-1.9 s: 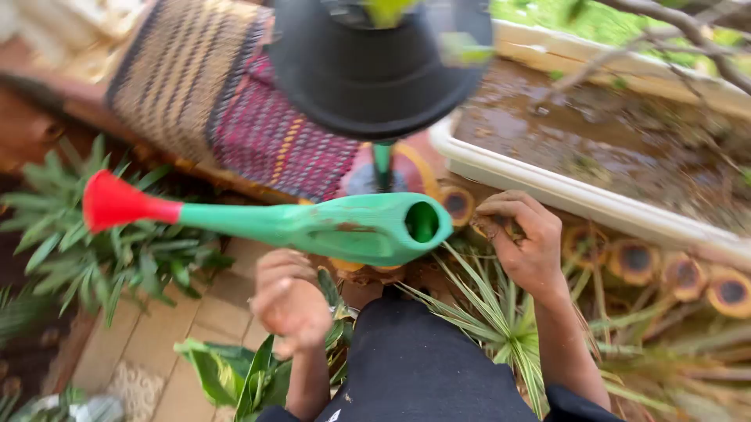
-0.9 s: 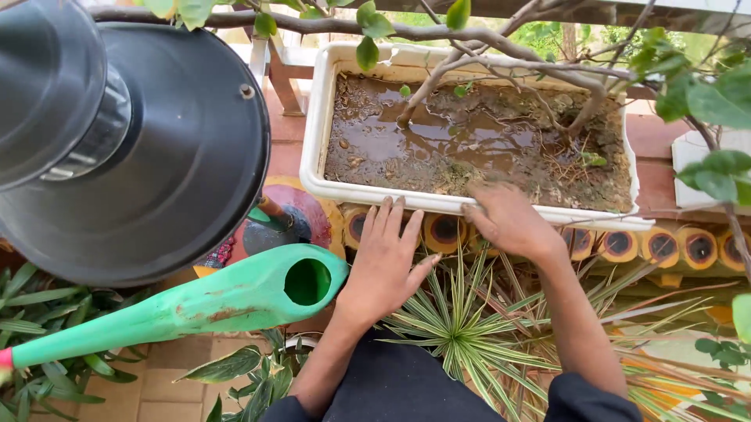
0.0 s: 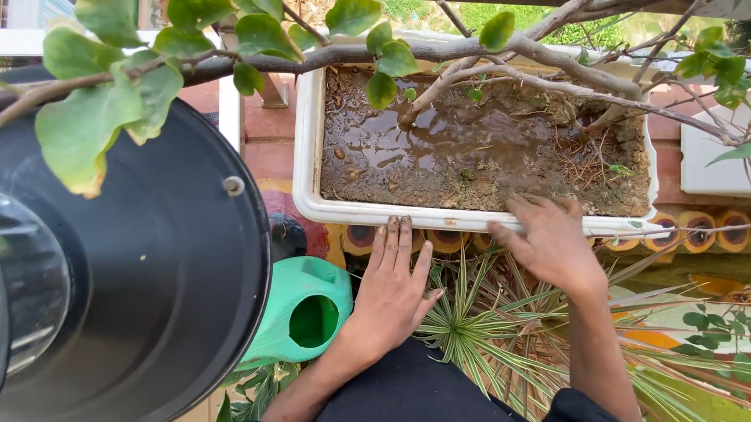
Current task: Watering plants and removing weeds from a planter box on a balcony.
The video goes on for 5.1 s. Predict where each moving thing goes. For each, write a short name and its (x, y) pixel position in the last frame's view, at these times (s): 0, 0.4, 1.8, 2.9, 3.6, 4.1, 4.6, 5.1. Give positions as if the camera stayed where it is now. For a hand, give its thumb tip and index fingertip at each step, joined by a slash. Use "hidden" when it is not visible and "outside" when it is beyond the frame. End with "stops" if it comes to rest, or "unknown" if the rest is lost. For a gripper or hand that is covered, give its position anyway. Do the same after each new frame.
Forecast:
left hand: (441, 294)/(425, 242) (441, 294)/(425, 242) (448, 299)/(432, 246) (446, 311)/(430, 255) (450, 315)/(436, 260) stops
right hand: (496, 225)/(513, 196) (478, 219)/(503, 183) (488, 220)/(495, 180) (429, 229)/(452, 188) (434, 192)/(448, 192) (460, 139)/(449, 116) (476, 131)/(472, 108) (508, 138)/(498, 103)

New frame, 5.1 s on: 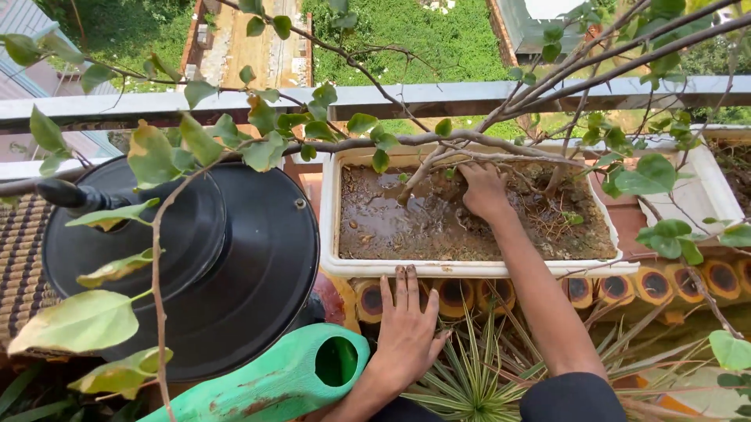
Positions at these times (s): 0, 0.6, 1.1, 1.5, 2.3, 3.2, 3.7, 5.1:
left hand: (449, 337)/(433, 290) (446, 332)/(429, 287) (448, 327)/(431, 284) (447, 325)/(428, 282) stops
right hand: (476, 189)/(462, 165) (474, 185)/(457, 166) (460, 189)/(452, 183) (483, 193)/(480, 165) (484, 195)/(475, 183) (481, 206)/(501, 174) (481, 203)/(503, 182) (563, 233)/(561, 224)

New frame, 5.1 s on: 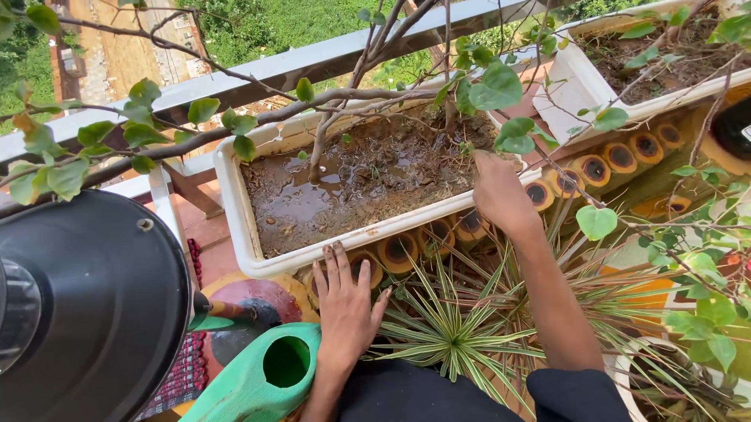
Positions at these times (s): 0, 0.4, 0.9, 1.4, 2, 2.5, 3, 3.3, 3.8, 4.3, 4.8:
long thin twig with green leaves at its tip: (519, 175) (519, 175) (481, 202) (491, 197) (499, 177) (542, 123) (452, 116) (440, 124) (371, 175) (409, 173) (409, 173)
left hand: (389, 291)/(364, 258) (387, 282)/(361, 250) (386, 287)/(361, 254) (378, 285)/(362, 255) (343, 296)/(329, 278) (350, 299)/(336, 279) (341, 298)/(327, 281) (347, 302)/(333, 282) (356, 306)/(343, 284) (364, 306)/(355, 280) (393, 275)/(385, 251)
right hand: (480, 172)/(477, 163) (482, 239)/(481, 230) (436, 240)/(435, 237) (459, 226)/(459, 219) (514, 147)/(520, 142) (663, 39)/(662, 32) (504, 105)/(513, 96) (500, 118)/(506, 99) (415, 157)/(408, 151) (427, 188)/(429, 177) (488, 156)/(484, 144)

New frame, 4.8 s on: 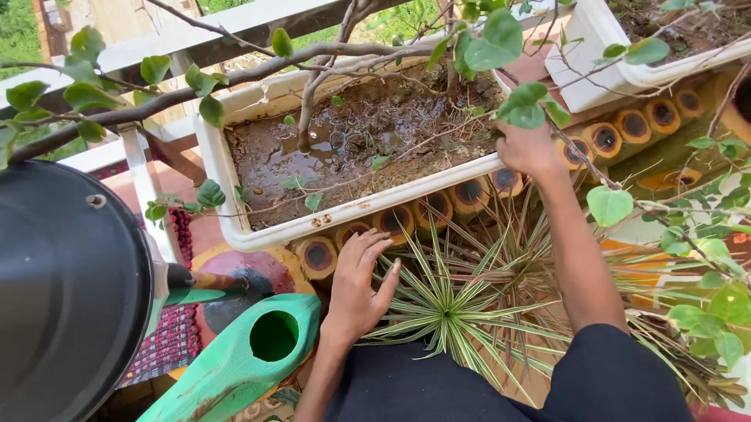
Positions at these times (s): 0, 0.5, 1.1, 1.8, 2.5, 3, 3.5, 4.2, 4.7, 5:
left hand: (397, 266)/(388, 241) (424, 196)/(416, 182) (420, 189)/(407, 183) (417, 192)/(413, 178) (435, 192)/(414, 186) (436, 194)/(415, 183) (438, 193)/(417, 184) (440, 196)/(419, 191) (438, 193)/(417, 186) (439, 189)/(416, 183)
right hand: (500, 137)/(496, 123) (482, 165)/(478, 143) (434, 170)/(449, 142) (428, 185)/(434, 151) (424, 138)/(420, 119) (466, 151)/(464, 144) (515, 104)/(507, 100) unknown

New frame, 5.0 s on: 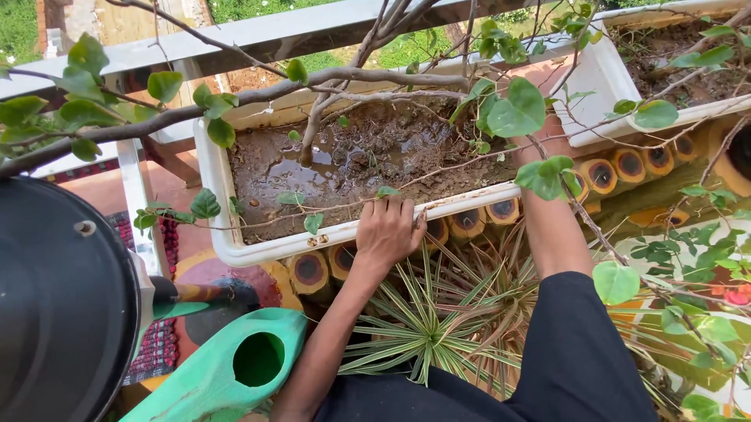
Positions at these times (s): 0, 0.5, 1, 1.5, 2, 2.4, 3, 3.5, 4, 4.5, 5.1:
left hand: (422, 219)/(400, 210) (423, 222)/(399, 220) (424, 226)/(401, 224) (423, 230)/(399, 227) (424, 232)/(401, 228) (427, 236)/(399, 233) (425, 229)/(401, 229) (427, 236)/(405, 228) (427, 234)/(406, 230) stops

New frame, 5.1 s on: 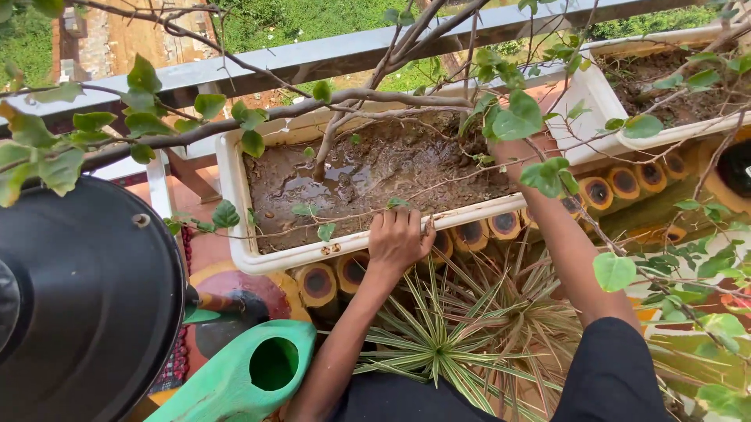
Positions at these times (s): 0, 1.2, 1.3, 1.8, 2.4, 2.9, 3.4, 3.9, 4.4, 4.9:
right hand: (487, 136)/(490, 129) (411, 161)/(403, 132) (402, 151)/(402, 123) (402, 135)/(403, 119) (398, 139)/(383, 117) (395, 140)/(384, 131) (361, 150)/(363, 130) (405, 171)/(403, 155) (492, 151)/(486, 148) (479, 125)/(492, 111)

